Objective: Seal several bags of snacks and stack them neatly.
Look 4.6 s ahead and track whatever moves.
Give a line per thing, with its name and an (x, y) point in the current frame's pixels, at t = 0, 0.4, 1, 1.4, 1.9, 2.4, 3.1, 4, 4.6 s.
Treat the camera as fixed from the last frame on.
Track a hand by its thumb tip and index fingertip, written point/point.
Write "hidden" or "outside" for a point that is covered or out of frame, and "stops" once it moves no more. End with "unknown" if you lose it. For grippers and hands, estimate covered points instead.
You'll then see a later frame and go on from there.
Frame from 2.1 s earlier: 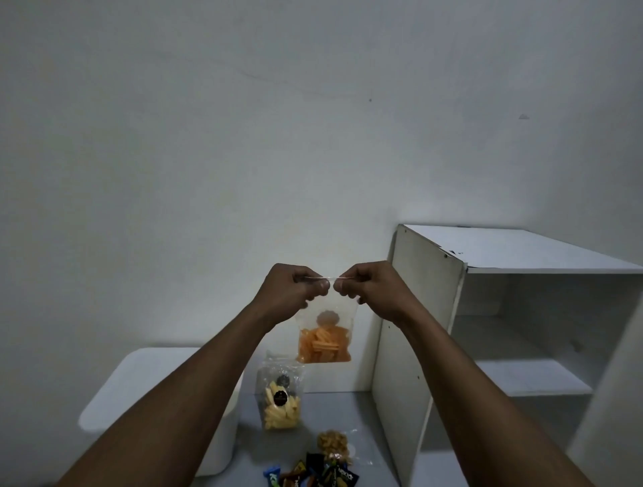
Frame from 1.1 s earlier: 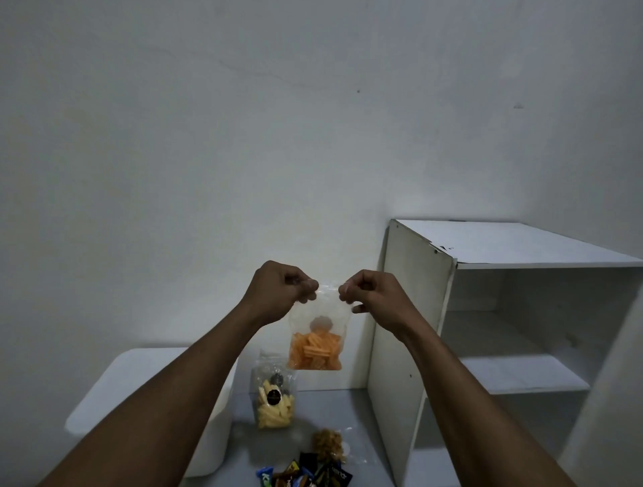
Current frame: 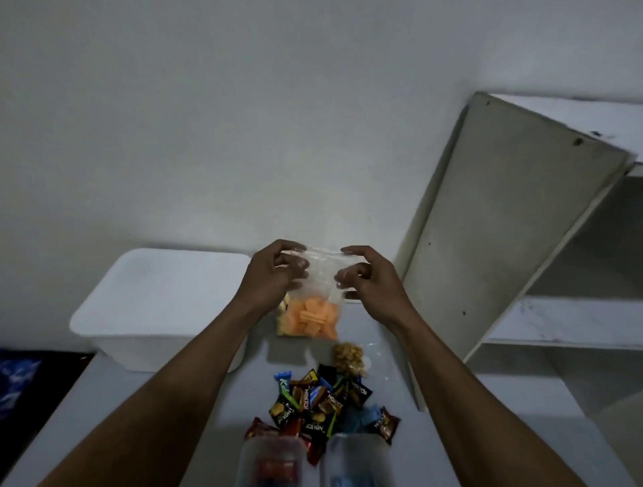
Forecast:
clear bag of orange snacks: (311, 301) (292, 325) (298, 332) stops
clear bag of brown crackers: (353, 359) (353, 359) (353, 359) (353, 359) (359, 357) (360, 357) (376, 336) (338, 297) (315, 279)
left hand: (302, 265)/(304, 253) (282, 308)/(286, 295) (281, 313)/(280, 304) (322, 317)/(315, 312) (349, 354)/(347, 335) (338, 355)/(342, 341) (364, 307)/(362, 318) (328, 251)/(332, 257) (331, 213)/(324, 220)
right hand: (346, 276)/(341, 255) (312, 308)/(308, 299) (316, 308)/(315, 301) (345, 324)/(348, 310) (386, 365)/(394, 347) (385, 364)/(394, 356) (386, 330)/(378, 328) (361, 253)/(363, 267) (346, 218)/(345, 230)

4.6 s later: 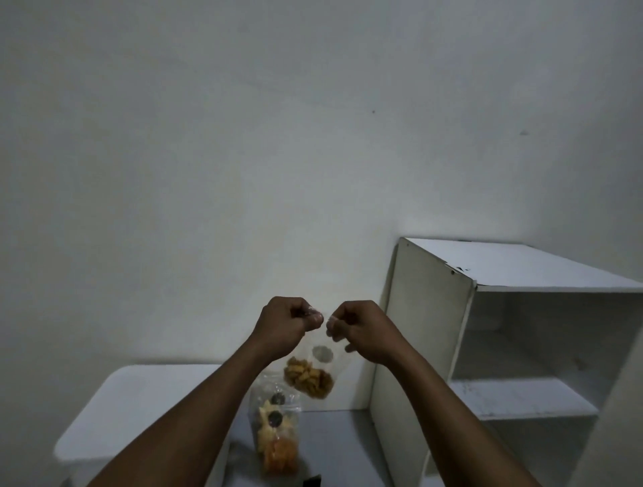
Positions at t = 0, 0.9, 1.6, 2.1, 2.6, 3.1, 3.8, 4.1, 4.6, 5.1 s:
clear bag of brown crackers: (313, 365) (311, 377) (294, 374) (311, 370) (307, 366) (310, 358) (301, 394) (297, 398) (311, 384) (326, 405)
left hand: (321, 319)/(317, 324) (316, 320)/(314, 326) (311, 328)/(309, 332) (312, 324)/(311, 327) (311, 315)/(301, 309) (309, 313)/(310, 322) (304, 341)/(305, 355) (300, 354)/(305, 363) (308, 347)/(304, 339) (313, 384)/(317, 385)
right hand: (331, 321)/(331, 330) (333, 322)/(330, 329) (327, 331)/(323, 332) (334, 325)/(333, 332) (330, 321)/(328, 329) (321, 328)/(320, 329) (313, 354)/(315, 362) (323, 369)/(315, 370) (338, 362)/(331, 357) (339, 391)/(337, 387)

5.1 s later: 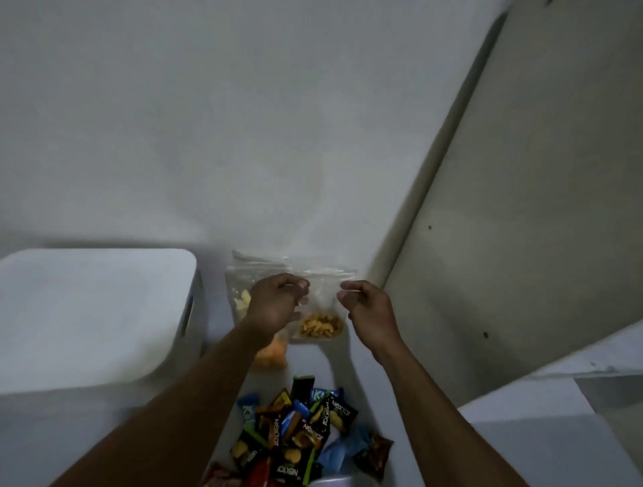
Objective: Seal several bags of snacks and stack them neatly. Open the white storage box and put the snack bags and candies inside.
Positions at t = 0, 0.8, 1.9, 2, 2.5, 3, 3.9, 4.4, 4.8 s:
clear bag of brown crackers: (321, 309) (334, 294) (323, 335) stops
white storage box lid: (85, 317) (85, 317) (85, 317) (85, 317) (110, 309) (97, 305) (21, 357) outside outside
left hand: (302, 285)/(308, 287) (320, 291)/(313, 272) (82, 288)/(82, 266) (47, 300)/(44, 274) (14, 341)/outside (4, 341)/outside outside outside outside
right hand: (341, 295)/(339, 289) (344, 288)/(349, 280) (167, 289)/(201, 259) (138, 301)/(179, 272) (114, 343)/(170, 323) (105, 343)/(164, 313) (57, 422)/(120, 359) outside outside

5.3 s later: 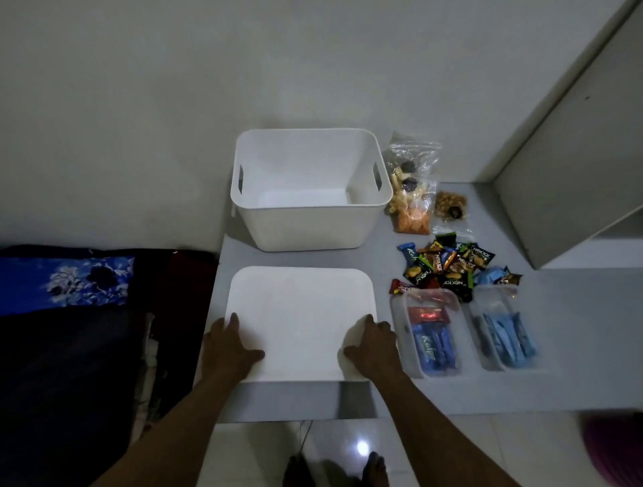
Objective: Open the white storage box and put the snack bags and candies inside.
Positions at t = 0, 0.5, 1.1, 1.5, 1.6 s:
pile of wrapped candies: (449, 267) (449, 267) (449, 267) (470, 260) (465, 260)
left hand: (264, 350)/(228, 314) (279, 330)/(261, 304) (387, 294)/(380, 271) (446, 271)/(433, 249) (451, 260)/(438, 240)
right hand: (349, 345)/(372, 316) (362, 332)/(372, 306) (439, 308)/(439, 293) (485, 273)/(476, 259) (485, 262)/(479, 250)

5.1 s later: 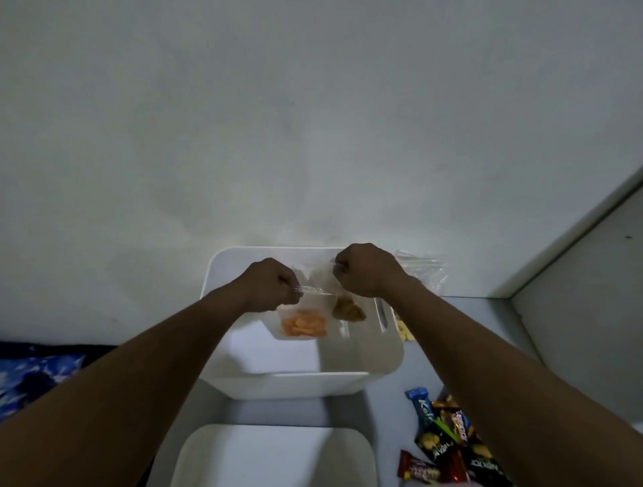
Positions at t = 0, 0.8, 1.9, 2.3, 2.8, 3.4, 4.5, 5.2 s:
clear bag of orange snacks: (303, 316) (330, 320) (351, 312) (351, 312) (351, 312) (351, 312) (351, 312) hidden
clear bag of yellow sticks: (405, 327) (405, 327) (405, 327) (413, 308) (427, 332) (439, 308) (304, 309) (333, 342)
clear bag of dark snacks: (425, 279) (425, 279) (425, 279) (419, 282) (415, 273) (472, 279) (348, 293) (343, 300)
left hand: (297, 299)/(300, 297) (328, 306)/(330, 299) (417, 266)/(412, 254) (414, 275)/(409, 254) (416, 287)/(417, 285) (449, 289)/(454, 291) (281, 261)/(285, 259) (323, 320)/(323, 315)
right hand: (341, 268)/(346, 280) (356, 271)/(351, 268) (455, 263)/(447, 250) (474, 273)/(456, 253) (453, 264)/(447, 254) (484, 251)/(470, 251) (379, 242)/(369, 242) (362, 296)/(356, 294)

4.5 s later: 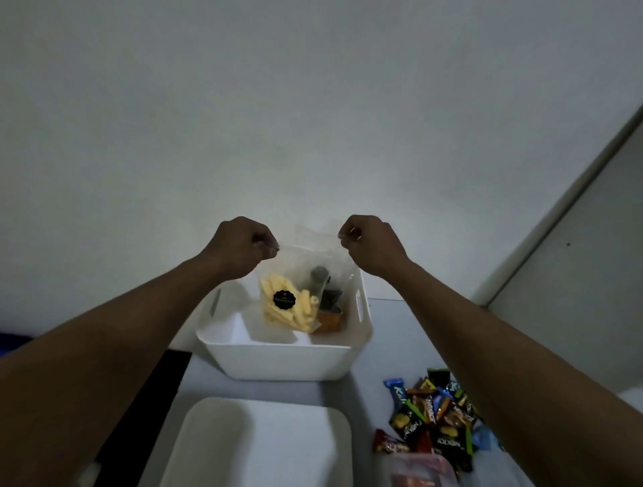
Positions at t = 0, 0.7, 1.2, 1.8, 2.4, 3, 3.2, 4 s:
clear bag of yellow sticks: (290, 294) (318, 330) (322, 333) (350, 334) stops
clear bag of dark snacks: (327, 283) (329, 295) (334, 297) hidden hidden hidden hidden hidden
clear container of light blue packets: (497, 470) (497, 470) (497, 470) (497, 470) (497, 470) outside outside outside
left hand: (272, 252)/(275, 250) (307, 306)/(307, 302) (317, 299)/(307, 291) (371, 297)/(361, 287) outside/(514, 468) outside outside outside
right hand: (349, 240)/(341, 240) (342, 290)/(337, 289) (347, 280)/(340, 277) (409, 301)/(404, 286) outside/(528, 440) outside outside outside

